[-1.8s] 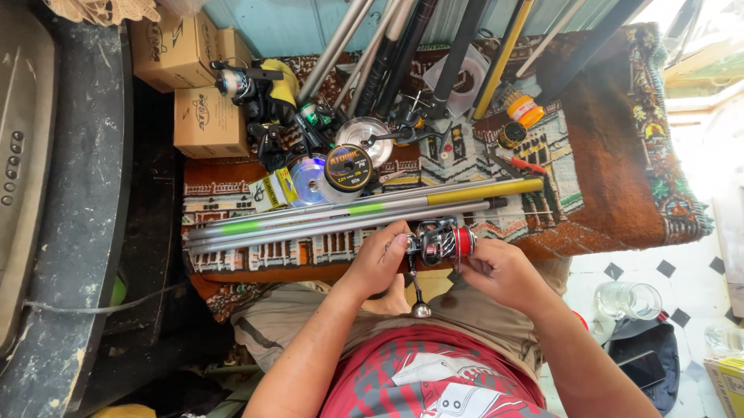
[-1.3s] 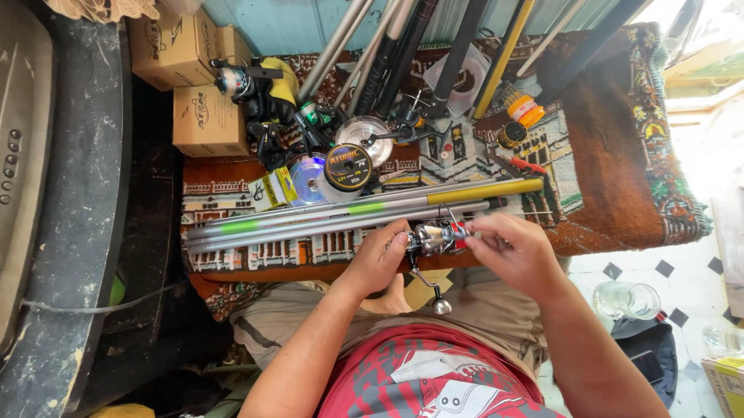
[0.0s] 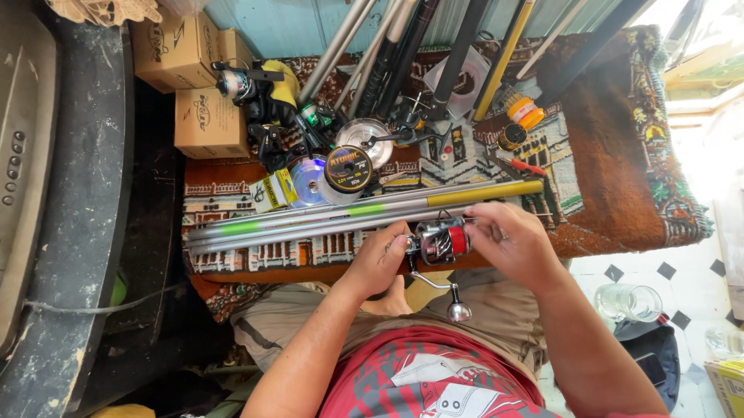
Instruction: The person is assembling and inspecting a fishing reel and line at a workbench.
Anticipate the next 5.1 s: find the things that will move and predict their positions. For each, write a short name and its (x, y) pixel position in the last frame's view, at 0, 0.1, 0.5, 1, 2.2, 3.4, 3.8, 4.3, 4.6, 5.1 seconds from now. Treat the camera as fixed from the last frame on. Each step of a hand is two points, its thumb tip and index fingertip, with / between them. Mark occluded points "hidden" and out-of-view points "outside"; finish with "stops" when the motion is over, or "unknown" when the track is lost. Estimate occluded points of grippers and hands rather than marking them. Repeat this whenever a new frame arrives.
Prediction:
right hand: (466, 227)/(468, 215) (462, 213)/(457, 211) (475, 229)/(454, 215) (455, 255)/(465, 259) (463, 262)/(466, 259) (468, 255)/(474, 247) (459, 215)/(453, 209) (458, 263)/(462, 258) (444, 264)/(467, 264) (459, 273)/(460, 257)

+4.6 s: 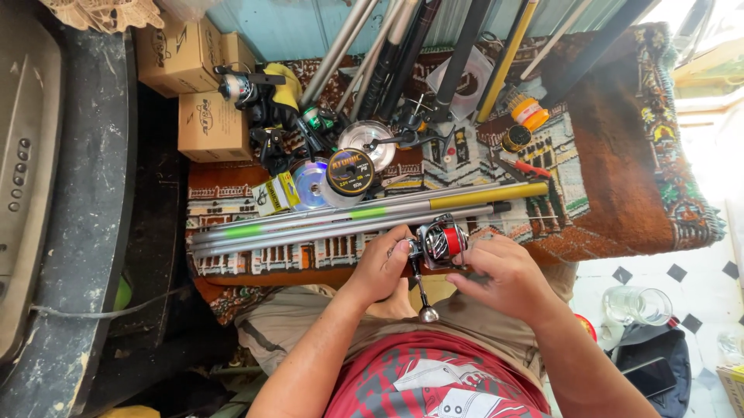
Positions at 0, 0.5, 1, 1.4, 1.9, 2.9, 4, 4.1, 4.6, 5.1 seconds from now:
right hand: (446, 269)/(469, 269) (462, 278)/(463, 261) (459, 218)/(450, 209) (456, 263)/(467, 266) (462, 232)/(462, 226) (462, 233)/(463, 226) (458, 274)/(468, 269) (468, 268)/(476, 260) (472, 222)/(455, 219) (459, 277)/(465, 273)

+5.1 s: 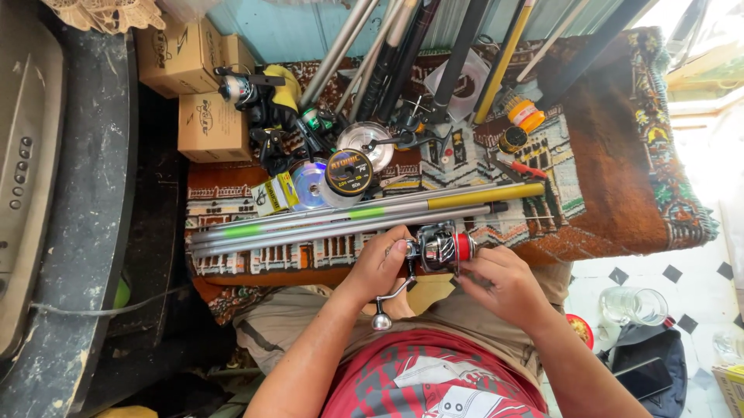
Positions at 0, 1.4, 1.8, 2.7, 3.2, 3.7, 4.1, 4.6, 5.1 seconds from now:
silver and black spinning reel with red line: (438, 250) (437, 242) (441, 243) (430, 242) (426, 229) stops
left hand: (401, 237)/(411, 252) (411, 248)/(411, 252) (410, 250)/(424, 251) (443, 267)/(443, 256) (429, 251)/(420, 277) (432, 249)/(423, 270) (427, 253)/(415, 280) (426, 249)/(412, 277) (429, 257)/(420, 267)
right hand: (457, 276)/(463, 271) (484, 243)/(444, 212) (484, 225)/(451, 221) (472, 218)/(449, 235) (476, 224)/(452, 256) (453, 256)/(458, 257) (472, 208)/(459, 203) (452, 258)/(452, 254) (461, 242)/(475, 243)

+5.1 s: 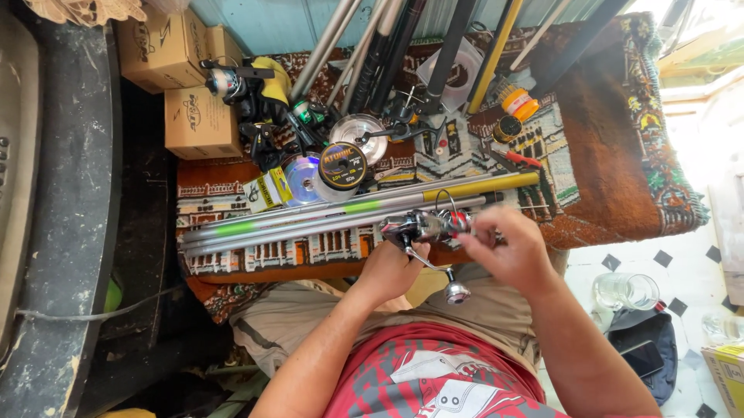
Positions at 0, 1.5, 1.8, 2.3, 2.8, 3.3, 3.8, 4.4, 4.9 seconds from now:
left hand: (427, 250)/(418, 260) (424, 261)/(415, 263) (422, 253)/(421, 263) (431, 245)/(421, 266) (425, 246)/(407, 272) (426, 243)/(411, 277) (427, 243)/(417, 271) (428, 250)/(417, 268) (427, 252)/(418, 265)
right hand: (459, 235)/(473, 235) (460, 209)/(450, 204) (439, 255)/(447, 243) (461, 214)/(460, 201) (439, 245)/(448, 249) (461, 207)/(456, 205) (441, 251)/(457, 256) (457, 202)/(451, 201) (442, 260)/(450, 257)

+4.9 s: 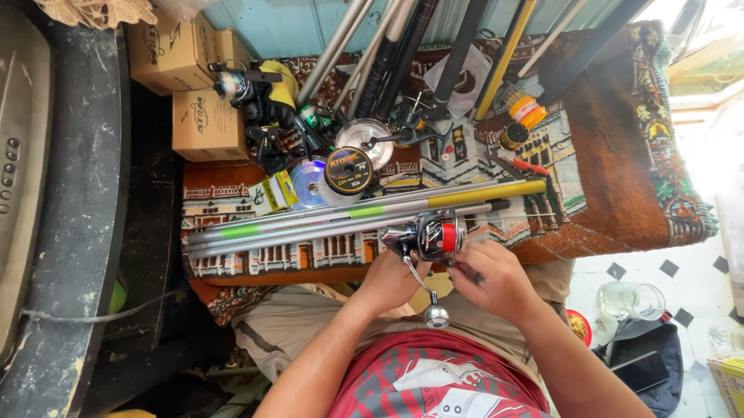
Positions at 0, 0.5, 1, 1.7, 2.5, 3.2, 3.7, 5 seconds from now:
right hand: (446, 267)/(454, 264) (461, 213)/(459, 212) (447, 271)/(458, 264) (444, 247)/(451, 234) (455, 226)/(452, 215) (467, 228)/(472, 225) (442, 252)/(457, 256) (446, 263)/(459, 267)

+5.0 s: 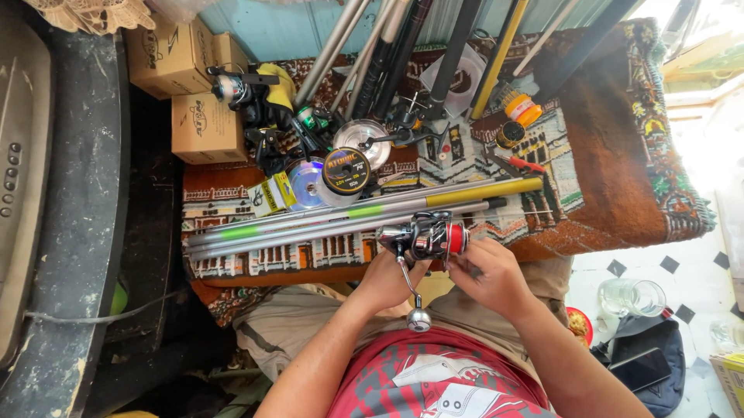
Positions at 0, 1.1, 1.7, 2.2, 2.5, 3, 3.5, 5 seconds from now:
left hand: (427, 259)/(421, 266) (430, 254)/(414, 278) (426, 257)/(411, 283) (423, 268)/(417, 269) (430, 260)/(427, 262) (429, 270)/(410, 290) (428, 253)/(407, 287) (430, 251)/(410, 281)
right hand: (445, 261)/(457, 265) (447, 261)/(454, 258) (464, 214)/(457, 211) (445, 265)/(451, 254) (450, 268)/(454, 263) (463, 228)/(452, 215) (453, 259)/(455, 256) (448, 244)/(458, 240)

